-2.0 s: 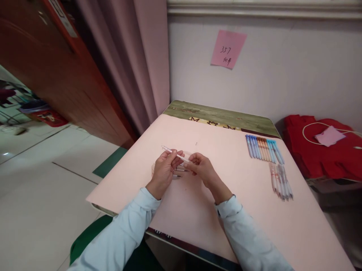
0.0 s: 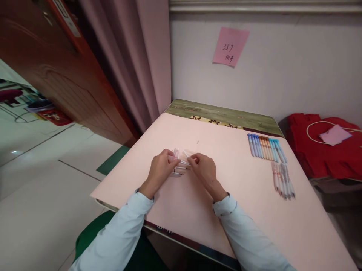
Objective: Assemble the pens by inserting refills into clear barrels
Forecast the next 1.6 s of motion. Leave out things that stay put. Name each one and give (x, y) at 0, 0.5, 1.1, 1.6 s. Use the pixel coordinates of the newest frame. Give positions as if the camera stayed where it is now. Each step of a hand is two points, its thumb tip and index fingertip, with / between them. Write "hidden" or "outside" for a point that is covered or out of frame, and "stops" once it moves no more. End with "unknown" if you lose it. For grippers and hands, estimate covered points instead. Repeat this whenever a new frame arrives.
white pen refill: (179, 160) (186, 162) stops
white pen with pink cap: hidden hidden (280, 174) (210, 160)
left hand: (178, 160)/(173, 157) (180, 160)/(174, 163) (223, 184)/(220, 187) (215, 162)/(216, 159)
right hand: (190, 159)/(191, 161) (225, 158)/(223, 161) (280, 181)/(285, 182) (218, 173)/(217, 178)

